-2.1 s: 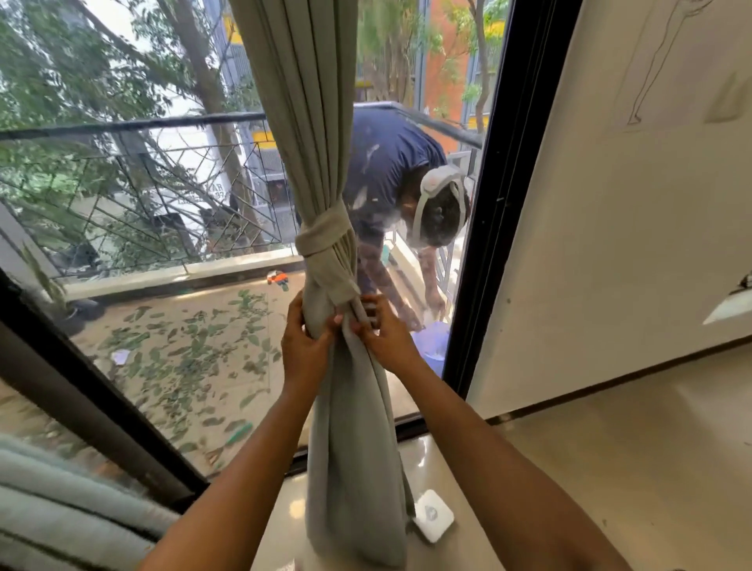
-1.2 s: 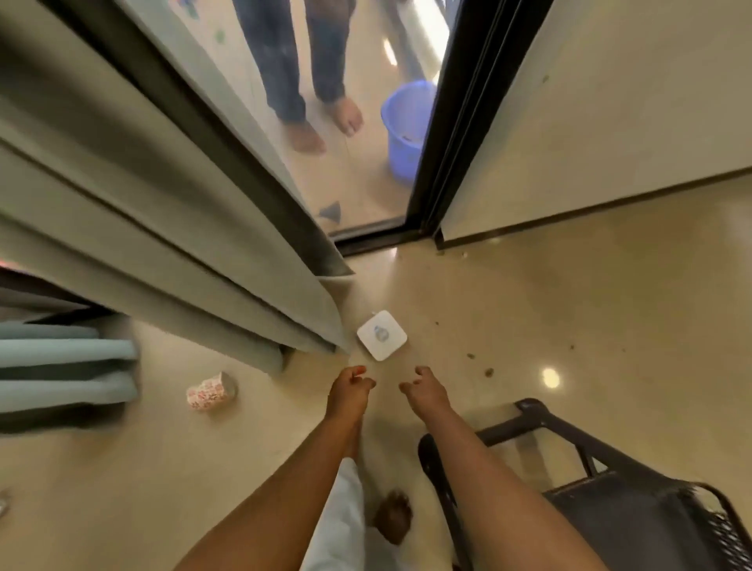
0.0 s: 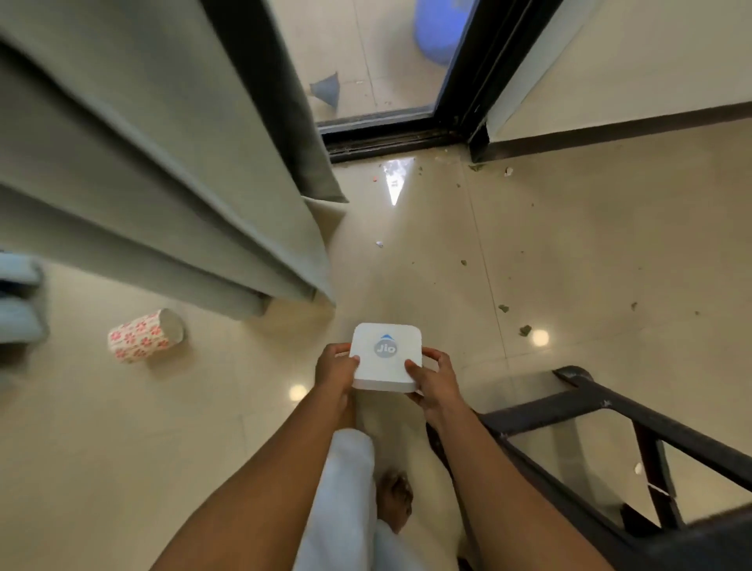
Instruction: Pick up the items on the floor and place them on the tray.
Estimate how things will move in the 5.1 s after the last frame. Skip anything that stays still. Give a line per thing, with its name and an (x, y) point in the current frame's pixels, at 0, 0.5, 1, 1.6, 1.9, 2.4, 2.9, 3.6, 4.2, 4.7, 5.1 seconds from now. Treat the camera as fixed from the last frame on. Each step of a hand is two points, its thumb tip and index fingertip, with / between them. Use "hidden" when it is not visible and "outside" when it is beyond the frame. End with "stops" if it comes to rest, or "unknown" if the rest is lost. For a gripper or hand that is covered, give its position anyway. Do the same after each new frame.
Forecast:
white square Jio box: (385, 354) (100, 483) (12, 445) (1, 465) outside hidden hidden outside outside outside outside
red floral mug: (146, 336) (146, 336) (107, 347) (124, 369) (61, 458) hidden hidden hidden outside outside outside
left hand: (359, 360)/(354, 350) (73, 484)/(101, 468) outside/(13, 452) outside/(3, 473) outside unknown
right hand: (404, 366)/(419, 352) (165, 439)/(179, 414) (95, 360)/(78, 323) (84, 393)/(105, 337) outside/(32, 405) unknown

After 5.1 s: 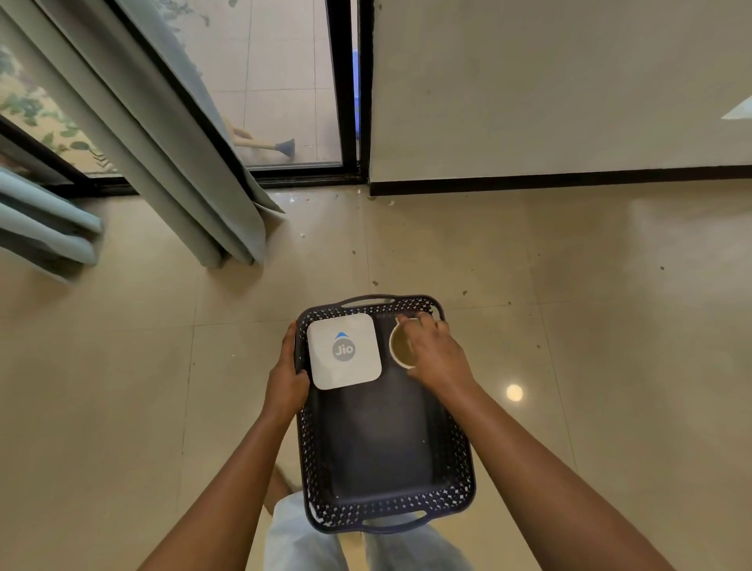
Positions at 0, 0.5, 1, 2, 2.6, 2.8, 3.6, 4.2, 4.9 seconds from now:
red floral mug: (403, 344) (418, 347) (434, 348) stops
left hand: (302, 373)/(294, 320) (319, 368)/(312, 314) (279, 353)/(269, 319) outside outside outside outside outside outside
right hand: (412, 368)/(404, 312) (418, 372)/(428, 317) (350, 344)/(388, 285) outside outside outside outside outside outside

